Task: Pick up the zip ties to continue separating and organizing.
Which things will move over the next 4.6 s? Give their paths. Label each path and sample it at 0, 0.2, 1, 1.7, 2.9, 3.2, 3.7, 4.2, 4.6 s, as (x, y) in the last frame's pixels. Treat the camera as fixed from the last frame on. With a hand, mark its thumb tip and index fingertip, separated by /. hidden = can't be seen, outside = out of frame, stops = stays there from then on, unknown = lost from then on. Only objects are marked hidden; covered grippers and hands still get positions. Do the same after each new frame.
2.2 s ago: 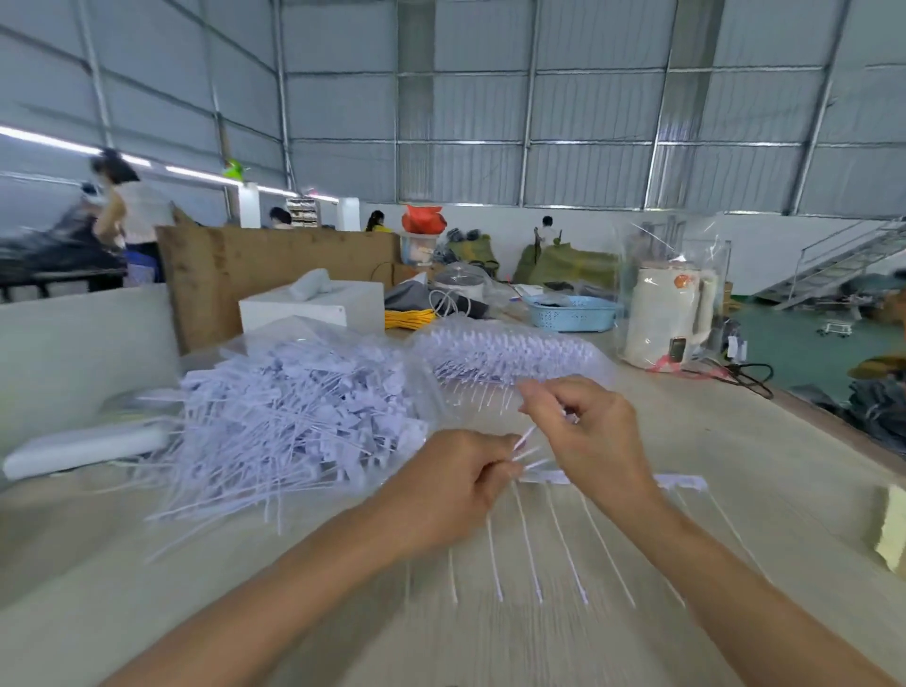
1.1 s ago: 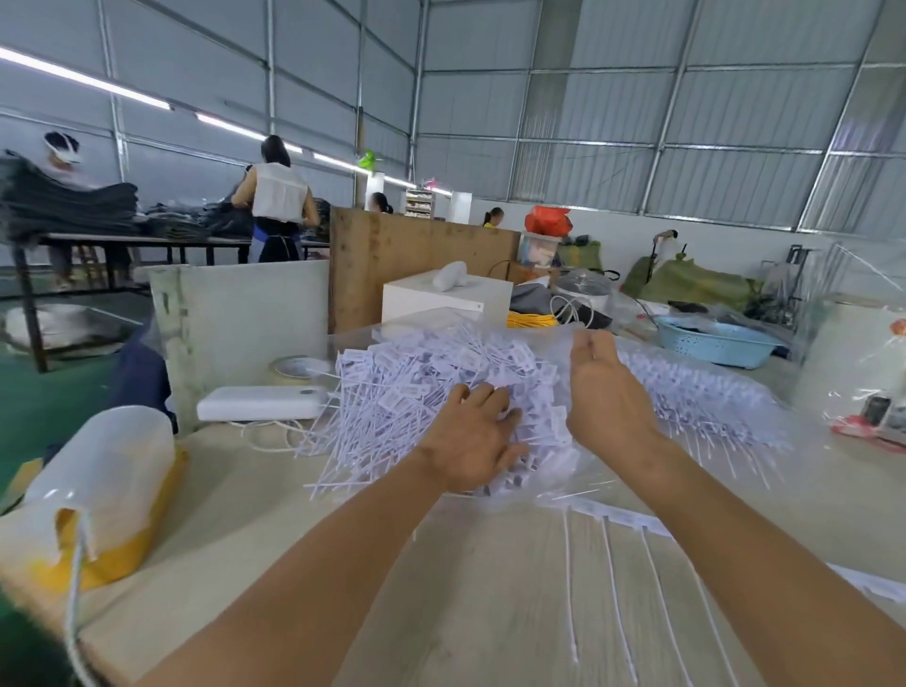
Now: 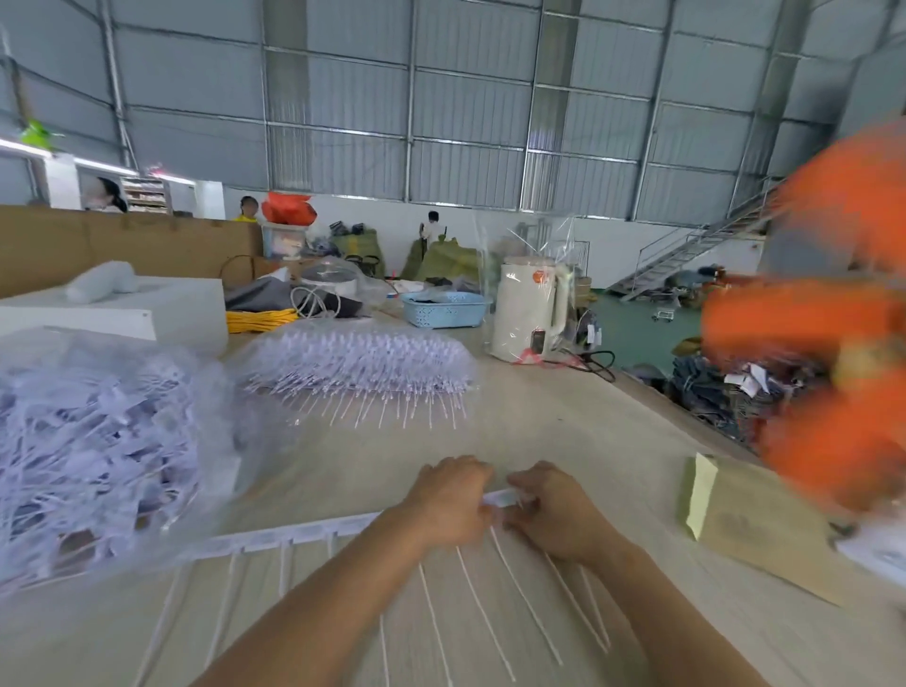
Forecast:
strip of white zip ties: (371, 538) (373, 530) (401, 548) (394, 559) (371, 547) (389, 565) (389, 538) (359, 578) (340, 570)
small bunch of white zip ties: hidden hidden hidden hidden (593, 526) (573, 528) (546, 540) (519, 555) (560, 529)
left hand: (498, 503)/(493, 481) (491, 484)/(499, 462) (500, 455)/(489, 491) (500, 499)/(488, 471) (496, 480)/(481, 508) (491, 503)/(475, 496) (478, 519)/(460, 492) (458, 496)/(456, 476) (450, 493)/(421, 513)
right hand: (500, 511)/(505, 495) (487, 488)/(481, 473) (528, 455)/(504, 453) (494, 466)/(504, 473) (580, 444)/(578, 444) (536, 438)/(538, 449) (497, 451)/(501, 464) (469, 484)/(470, 494) (523, 439)/(523, 444)

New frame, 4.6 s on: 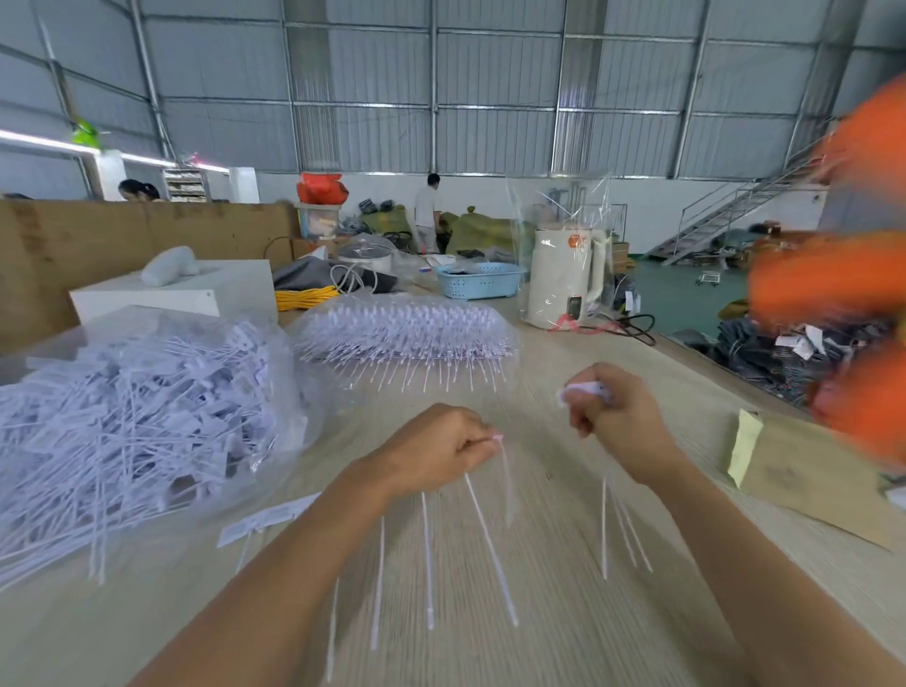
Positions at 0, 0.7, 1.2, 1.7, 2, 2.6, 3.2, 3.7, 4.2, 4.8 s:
strip of white zip ties: (403, 513) (431, 511) (427, 508) (421, 514) (422, 506) (430, 509) (449, 501) (417, 506) (423, 534) (423, 534)
small bunch of white zip ties: (606, 475) (548, 502) (555, 495) (575, 497) (601, 441) (545, 490) (557, 483) (583, 478) (577, 427) (513, 417)
left hand: (501, 443)/(475, 461) (523, 465)/(502, 440) (496, 445)/(489, 442) (504, 453)/(472, 479) (496, 444)/(486, 443) (521, 455)/(503, 399) (485, 459)/(513, 437) (500, 451)/(466, 478) (509, 450)/(515, 451) (498, 438)/(502, 455)
right hand: (568, 394)/(568, 398) (505, 425)/(503, 433) (508, 420)/(512, 423) (520, 438)/(522, 436) (598, 370)/(599, 366) (505, 418)/(508, 424) (522, 425)/(525, 430) (545, 411)/(552, 411) (572, 357)/(569, 360) (504, 379)/(501, 369)

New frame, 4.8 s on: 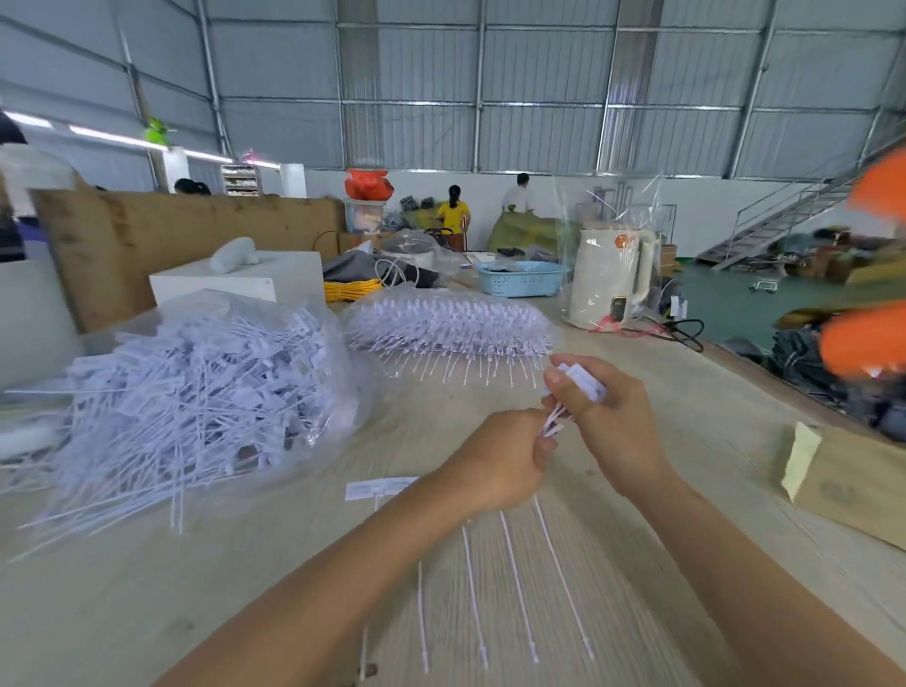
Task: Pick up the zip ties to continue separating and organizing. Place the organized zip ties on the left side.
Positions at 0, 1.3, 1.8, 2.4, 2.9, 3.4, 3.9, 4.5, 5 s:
strip of white zip ties: (460, 535) (460, 535) (460, 535) (483, 519) (489, 515) (457, 526) (476, 517) (484, 504) (477, 498)
left hand: (543, 429)/(547, 447) (276, 425)/(293, 391) (435, 498)/(425, 511) (516, 473)/(523, 472) (531, 454)/(536, 445) (526, 465)/(512, 471) (549, 464)/(527, 422) (515, 449)/(521, 437) (525, 453)/(526, 461)
right hand: (552, 372)/(548, 363) (348, 386)/(330, 336) (433, 440)/(422, 432) (532, 463)/(536, 480) (531, 449)/(539, 469) (604, 414)/(610, 423) (511, 440)/(513, 451) (531, 435)/(523, 443) (531, 439)/(533, 449)

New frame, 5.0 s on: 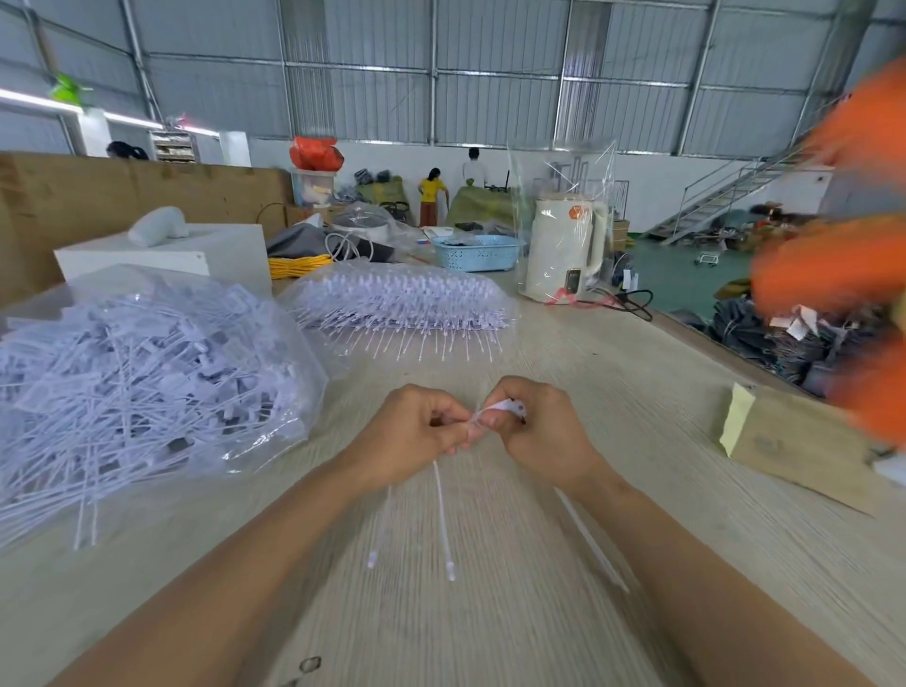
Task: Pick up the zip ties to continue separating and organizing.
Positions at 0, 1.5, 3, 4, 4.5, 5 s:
strip of white zip ties: (432, 475) (469, 446) (465, 449) (476, 412) (471, 390) (488, 465)
left hand: (477, 427)/(478, 435) (493, 421)/(485, 402) (435, 425)/(462, 402) (447, 416)/(461, 421) (460, 403)/(478, 399) (444, 405)/(458, 404)
right hand: (483, 412)/(485, 422) (497, 398)/(498, 410) (508, 401)/(503, 403) (488, 412)/(486, 405) (556, 384)/(548, 382) (471, 408)/(469, 394)

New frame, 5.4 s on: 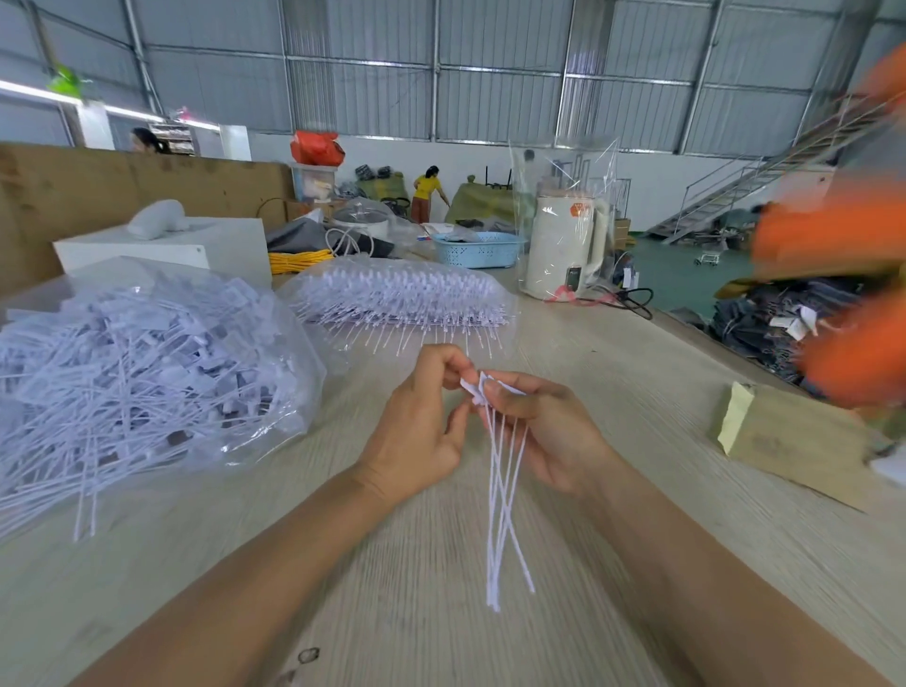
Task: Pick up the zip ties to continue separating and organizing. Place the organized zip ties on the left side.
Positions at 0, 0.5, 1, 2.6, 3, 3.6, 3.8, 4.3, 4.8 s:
strip of white zip ties: (498, 453) (527, 405) (469, 391) hidden hidden hidden hidden hidden hidden
clear bag of stacked zip tie strips: (403, 299) (403, 299) (403, 299) (403, 299) (398, 298) (445, 320) (449, 323) (465, 324) (461, 335)
left hand: (462, 404)/(470, 366) (555, 436)/(537, 406) (449, 398)/(434, 415) (243, 442)/(254, 498) (322, 458)/(375, 465) (329, 432)/(342, 434) (301, 385)/(306, 366) (367, 369)/(361, 327) (367, 391)/(373, 388)
right hand: (478, 388)/(466, 378) (535, 355)/(541, 348) (471, 350)/(471, 346) (416, 343)/(415, 337) (455, 330)/(452, 309) (550, 347)/(530, 339) (550, 362)/(545, 358) (594, 408)/(562, 389) (593, 395)/(568, 347)

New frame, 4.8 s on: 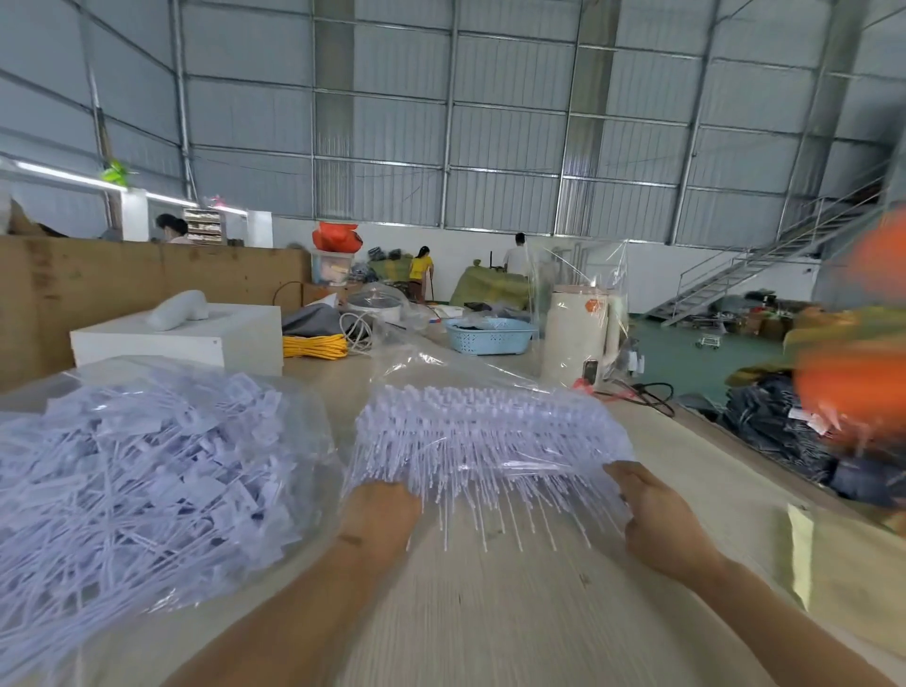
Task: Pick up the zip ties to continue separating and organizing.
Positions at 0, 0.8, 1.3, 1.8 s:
clear bag of stacked zip tie strips: (488, 445) (481, 501) (480, 502) (474, 529)
left hand: (383, 507)/(388, 501) (561, 673)/(578, 605) unknown
right hand: (638, 520)/(603, 460) (644, 471)/(660, 518) (685, 475)/(680, 481) (645, 446)/(661, 498)

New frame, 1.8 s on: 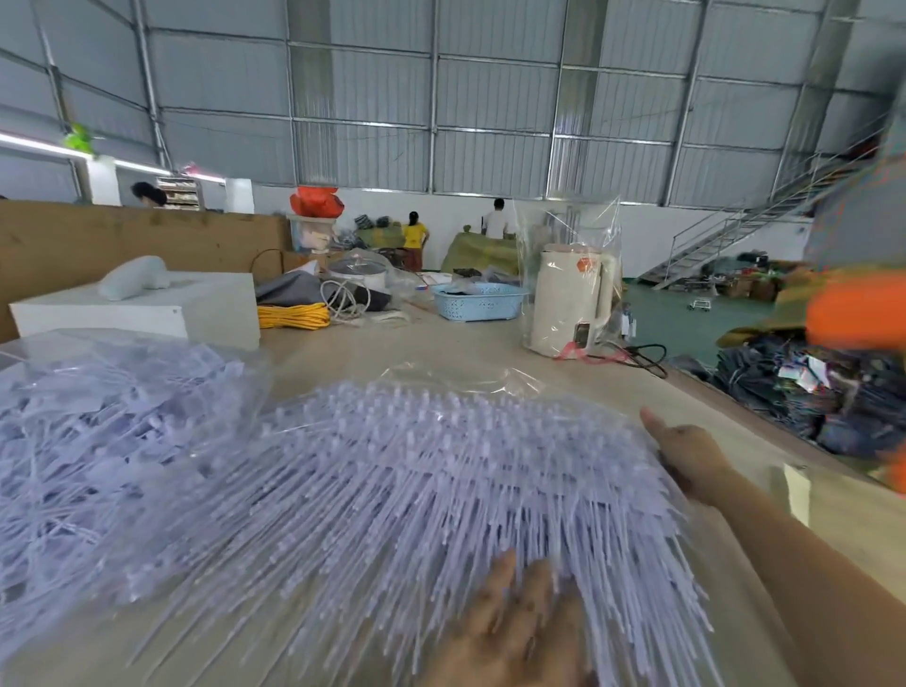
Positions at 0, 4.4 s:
clear bag of stacked zip tie strips: (453, 503) (411, 496)
left hand: (561, 607)/(564, 678) (566, 637)/(572, 524)
right hand: (637, 410)/(652, 462) (546, 441)/(548, 446)

